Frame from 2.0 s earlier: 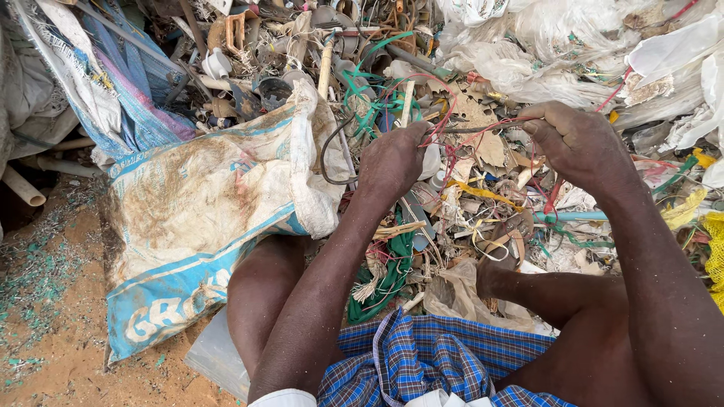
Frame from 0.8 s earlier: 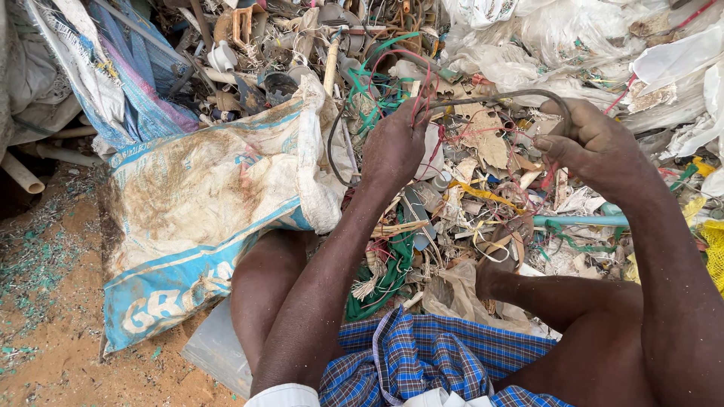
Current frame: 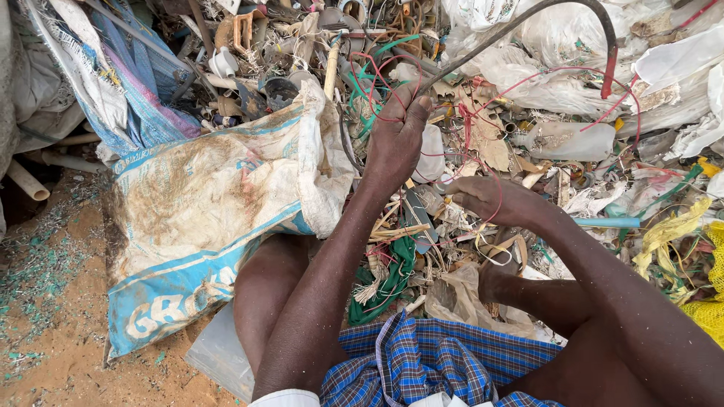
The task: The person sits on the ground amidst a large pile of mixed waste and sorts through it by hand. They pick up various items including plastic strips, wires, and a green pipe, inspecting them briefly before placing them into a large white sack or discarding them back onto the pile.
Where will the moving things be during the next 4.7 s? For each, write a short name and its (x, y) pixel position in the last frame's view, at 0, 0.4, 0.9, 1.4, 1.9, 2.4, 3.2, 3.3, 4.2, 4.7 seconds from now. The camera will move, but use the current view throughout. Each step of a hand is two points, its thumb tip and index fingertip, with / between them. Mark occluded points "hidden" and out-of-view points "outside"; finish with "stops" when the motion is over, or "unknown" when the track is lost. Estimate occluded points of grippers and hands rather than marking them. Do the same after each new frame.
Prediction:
dark cable tangled with red wire: (447, 71) (454, 96) (430, 84) (421, 118) (494, 119) (446, 162) (452, 171) (446, 164) (449, 125) (405, 130)
left hand: (428, 98)/(433, 86) (444, 112)/(449, 106) (429, 106)/(441, 101) (453, 137)/(437, 124) (482, 178)/(474, 186) (481, 193)/(475, 207) (447, 187)/(457, 136) (432, 176)/(442, 139) (433, 97)/(445, 106) (383, 118)/(380, 111)
right hand: (455, 193)/(450, 183) (511, 122)/(509, 95) (433, 189)/(440, 122) (485, 167)/(477, 139) (509, 157)/(497, 141) (471, 171)/(466, 155) (467, 185)/(463, 170) (477, 176)/(470, 158) (453, 146)/(458, 118) (440, 162)/(430, 128)

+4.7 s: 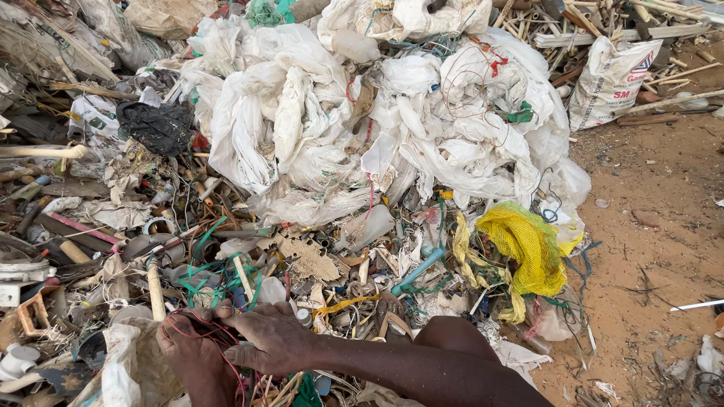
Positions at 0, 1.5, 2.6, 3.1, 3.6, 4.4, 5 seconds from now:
dark cable tangled with red wire: (215, 328) (211, 353) (598, 271) outside hidden hidden hidden
left hand: (201, 321)/(195, 316) (146, 328)/(168, 341) (161, 355)/(172, 351) unknown
right hand: (232, 356)/(226, 319) (238, 373)/(234, 349) (602, 301)/(613, 310) outside outside (482, 311)/(479, 313) (421, 269)/(420, 257)

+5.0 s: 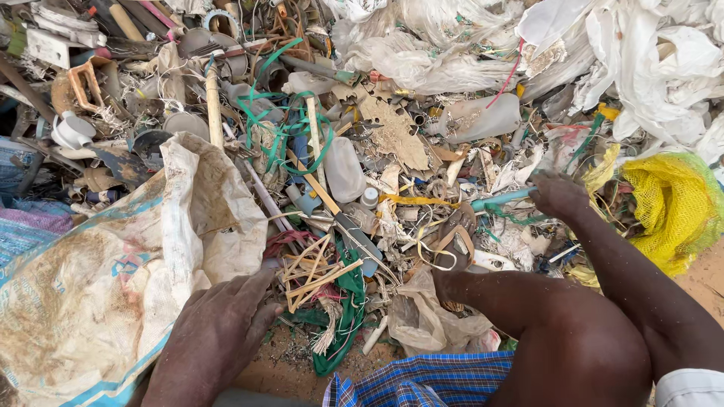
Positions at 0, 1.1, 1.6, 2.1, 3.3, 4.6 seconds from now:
turquoise plastic pipe with cap: (506, 198) (485, 155) (389, 214) (380, 209) (424, 204) (377, 249)
left hand: (275, 310)/(270, 263) (338, 213)/(313, 167) (318, 199)/(298, 163) (304, 193)/(294, 164) (350, 247)/(349, 235) (303, 232)/(327, 223)
right hand: (529, 192)/(532, 176) (518, 200)/(510, 166) (438, 247)/(420, 224) (421, 238)/(415, 204) (465, 208)/(462, 173) (417, 246)/(399, 215)

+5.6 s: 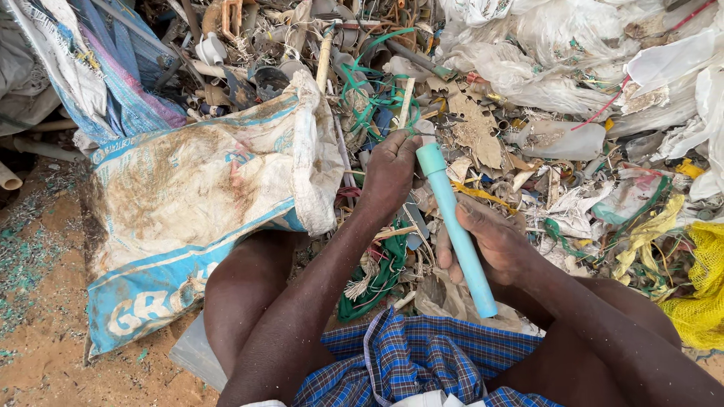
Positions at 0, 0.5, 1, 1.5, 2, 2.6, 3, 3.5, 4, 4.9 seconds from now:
turquoise plastic pipe with cap: (456, 230) (463, 223) (462, 234) (466, 235) (457, 218) (467, 209) (486, 191) (452, 206) (446, 246) (432, 225)
left hand: (418, 140)/(426, 149) (431, 169)/(430, 179) (421, 150)/(421, 150) (447, 164)/(446, 161) (445, 171)/(446, 163) (433, 168)/(426, 149) (460, 230)/(464, 191) (469, 231)/(461, 171) (419, 209)/(466, 172) (450, 176)/(442, 178)
right hand: (465, 208)/(434, 208) (472, 187)/(441, 173) (458, 209)/(441, 188) (441, 221)/(439, 198) (429, 231)/(436, 215) (452, 220)/(458, 193) (471, 197)/(480, 173) (440, 229)/(441, 197) (443, 263)/(428, 266) (414, 247)/(415, 242)

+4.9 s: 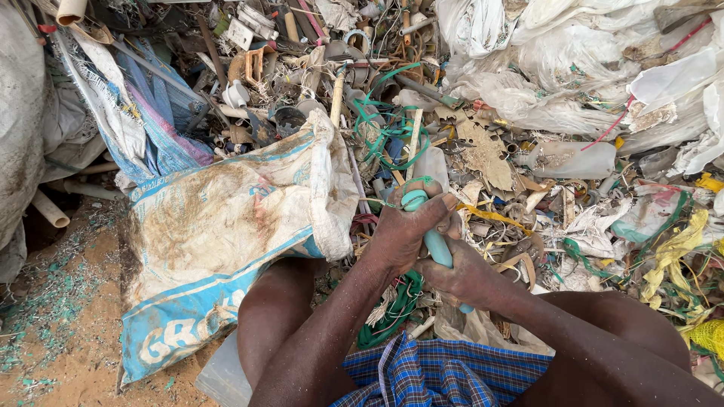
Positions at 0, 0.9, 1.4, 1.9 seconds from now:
turquoise plastic pipe with cap: (437, 245) (440, 214) (442, 239) (435, 230)
left hand: (448, 199)/(442, 201) (438, 184)/(429, 183) (460, 216)/(449, 218) (437, 189)/(431, 187)
right hand: (421, 268)/(422, 263) (432, 230)/(445, 206) (427, 257)/(430, 249) (422, 259)/(428, 230)

